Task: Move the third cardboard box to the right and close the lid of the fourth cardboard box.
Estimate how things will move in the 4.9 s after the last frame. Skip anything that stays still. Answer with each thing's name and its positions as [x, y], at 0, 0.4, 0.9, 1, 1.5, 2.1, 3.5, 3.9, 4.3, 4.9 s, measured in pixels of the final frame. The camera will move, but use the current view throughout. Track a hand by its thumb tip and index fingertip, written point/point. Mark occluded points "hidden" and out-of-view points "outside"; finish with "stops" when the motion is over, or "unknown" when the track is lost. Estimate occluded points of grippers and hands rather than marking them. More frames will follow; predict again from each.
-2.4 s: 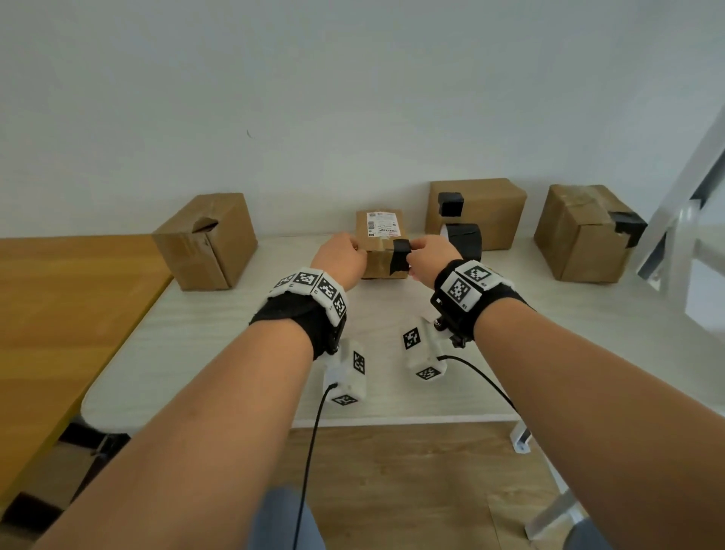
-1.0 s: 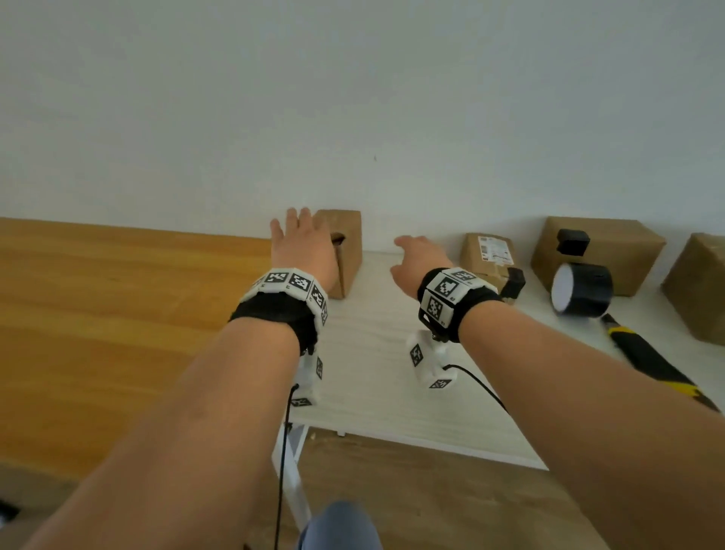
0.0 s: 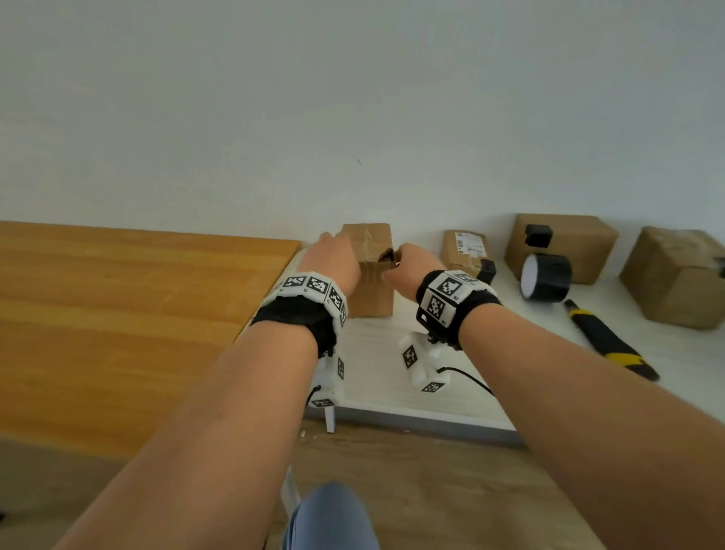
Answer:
plain brown cardboard box: [368, 270] [427, 290] [425, 290] [426, 291] [424, 290] [428, 293] [421, 298] [419, 298] [417, 298] [414, 288]
left hand: [337, 255]/[340, 250] [403, 265]/[405, 264] [408, 273]/[424, 272] [409, 272]/[424, 272] [408, 270]/[423, 271] [414, 273]/[426, 274] [408, 276]/[402, 275] [400, 280]/[398, 286] [387, 288]/[389, 271] [384, 287]/[399, 284]
right hand: [390, 271]/[388, 266] [445, 292]/[449, 291] [439, 270]/[441, 285] [442, 277]/[443, 285] [433, 280]/[437, 286] [447, 277]/[441, 278] [422, 281]/[422, 275] [421, 281]/[422, 278] [423, 281]/[422, 277] [437, 271]/[429, 260]

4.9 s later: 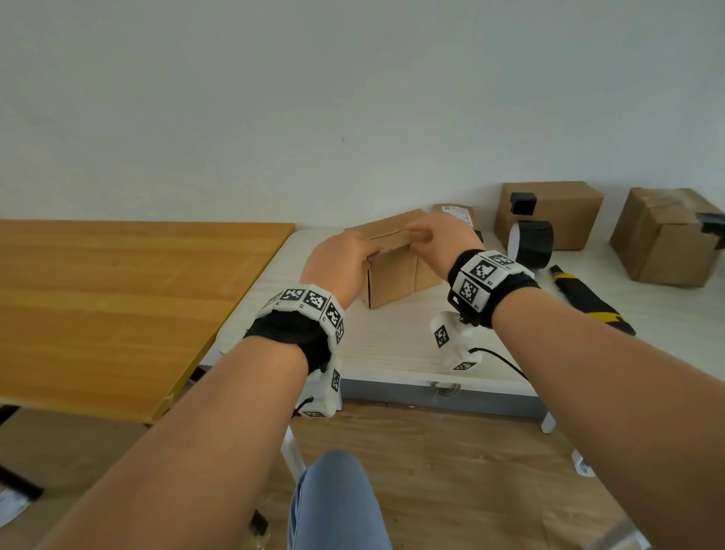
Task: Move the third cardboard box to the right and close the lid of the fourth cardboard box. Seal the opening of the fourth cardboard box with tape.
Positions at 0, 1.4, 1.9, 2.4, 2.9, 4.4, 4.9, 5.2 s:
roll of black tape: [530, 244] [542, 237] [534, 224] [534, 250] [528, 242] [525, 256] [503, 251] [472, 254]
left hand: [361, 257]/[378, 255] [470, 242]/[469, 238] [497, 230]/[490, 244] [482, 238]/[490, 245] [482, 231]/[482, 221] [468, 228]/[468, 223] [439, 209]/[442, 217] [417, 205]/[418, 212]
right hand: [414, 240]/[407, 231] [535, 249]/[538, 252] [516, 256]/[521, 253] [533, 245]/[513, 224] [517, 248]/[507, 242] [502, 240]/[501, 247] [478, 217]/[492, 233] [450, 208]/[459, 224]

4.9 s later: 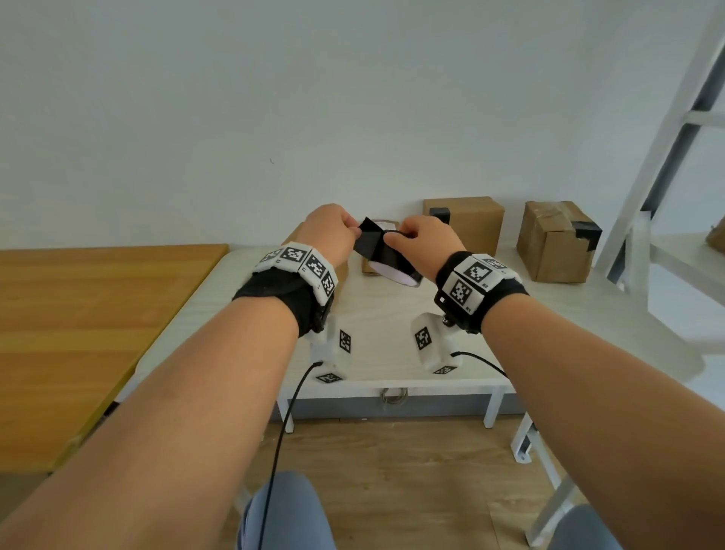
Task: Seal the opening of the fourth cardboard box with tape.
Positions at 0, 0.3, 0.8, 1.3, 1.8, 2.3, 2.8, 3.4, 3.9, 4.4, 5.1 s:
plain brown cardboard box: [340, 276] [340, 276] [340, 276] [340, 276] [340, 276] [340, 276] [340, 276] [300, 268] [301, 265] [325, 270] [329, 269]
roll of black tape: [395, 262] [376, 263] [359, 260] [354, 272] [358, 278] [360, 281] [361, 290] [359, 286] [360, 289] [383, 288] [382, 291]
left hand: [355, 226]/[360, 233] [334, 223]/[337, 229] [305, 227]/[299, 233] [300, 237]/[292, 248] [308, 246]/[296, 247] [312, 249]/[295, 246] [312, 248]/[322, 248] [317, 246]/[323, 252] [320, 246]/[326, 255] [342, 251]/[347, 252] [342, 252]/[348, 251]
right hand: [390, 232]/[402, 246] [365, 225]/[373, 239] [335, 222]/[359, 233] [330, 238]/[351, 243] [342, 250]/[355, 251] [346, 252]/[359, 254] [344, 261]/[357, 267] [333, 259]/[353, 264] [337, 259]/[360, 267] [355, 257]/[383, 265] [357, 267]/[373, 272]

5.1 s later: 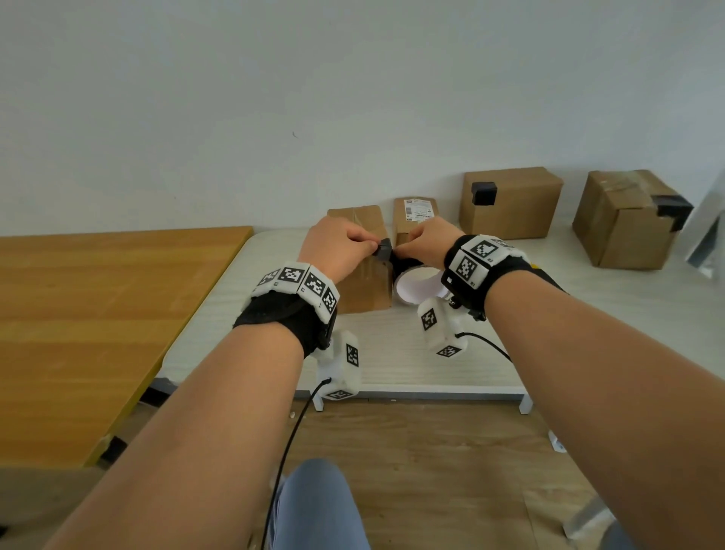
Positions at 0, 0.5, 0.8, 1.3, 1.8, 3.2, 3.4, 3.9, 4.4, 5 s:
plain brown cardboard box: [362, 262] [364, 261] [361, 237] [346, 242] [341, 238] [359, 252] stops
black and yellow utility knife: [547, 279] [547, 279] [549, 279] [552, 278] [555, 278] [417, 254] [408, 254] [410, 263] [453, 282] [469, 290]
left hand: [375, 238]/[381, 237] [374, 238]/[383, 244] [394, 239]/[385, 242] [382, 235]/[383, 232] [378, 231]/[376, 228] [360, 232]/[379, 230] [361, 234]/[379, 234] [359, 238]/[374, 242] [356, 237]/[377, 243] [352, 240]/[374, 244]
right hand: [392, 254]/[409, 260] [396, 250]/[404, 261] [444, 233]/[438, 239] [520, 269]/[522, 269] [526, 279]/[538, 285] [412, 248]/[411, 250] [403, 244]/[413, 254] [396, 250]/[408, 254] [417, 271]/[421, 255] [429, 273]/[429, 264]

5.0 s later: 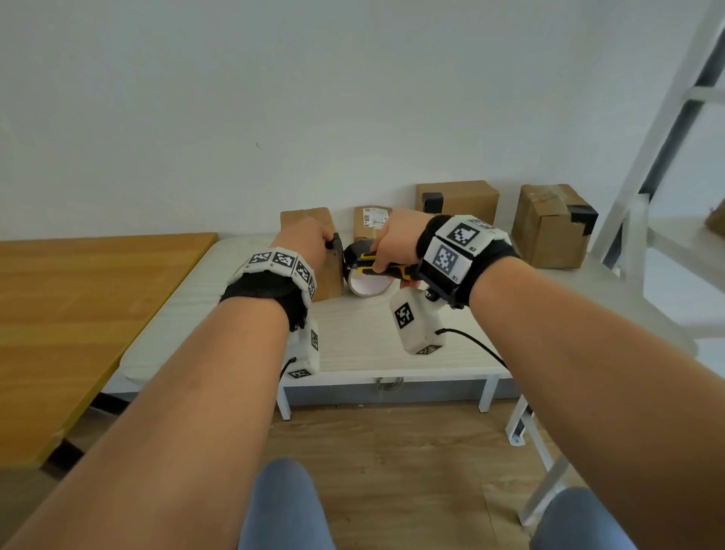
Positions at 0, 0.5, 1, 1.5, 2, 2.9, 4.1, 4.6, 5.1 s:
plain brown cardboard box: [318, 253] [318, 254] [317, 255] [323, 255] [337, 256] [337, 258] stops
roll of black tape: [367, 270] [368, 270] [367, 262] [397, 257] [424, 242] stops
black and yellow utility knife: [387, 268] [388, 268] [385, 284] [426, 260] [430, 260] [429, 283] hidden hidden hidden
left hand: [310, 242]/[331, 246] [310, 241]/[329, 247] [312, 242]/[330, 242] [321, 242]/[335, 239] [335, 243]/[353, 247] [337, 241]/[350, 246] [338, 237]/[354, 238] [329, 242]/[351, 239] [335, 237]/[355, 237]
right hand: [376, 269]/[377, 261] [376, 269]/[379, 264] [376, 286]/[380, 280] [411, 254]/[413, 253] [423, 252]/[424, 234] [437, 279]/[434, 274] [377, 260]/[354, 258] [375, 263]/[354, 253] [371, 270]/[358, 268]

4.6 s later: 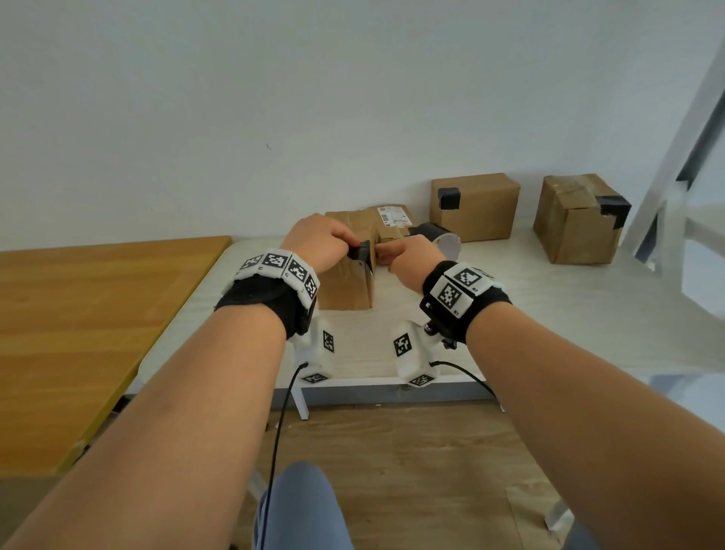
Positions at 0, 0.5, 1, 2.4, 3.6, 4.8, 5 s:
left hand: [342, 244]/[365, 240] [349, 239]/[369, 238] [344, 245]/[359, 240] [348, 244]/[355, 249] [367, 259]/[355, 250] [351, 251]/[360, 243] [349, 251]/[360, 242]
right hand: [391, 264]/[368, 254] [386, 271]/[373, 270] [378, 260]/[371, 257] [362, 279]/[373, 263] [392, 262]/[383, 258] [361, 261]/[367, 252] [361, 260]/[366, 255]

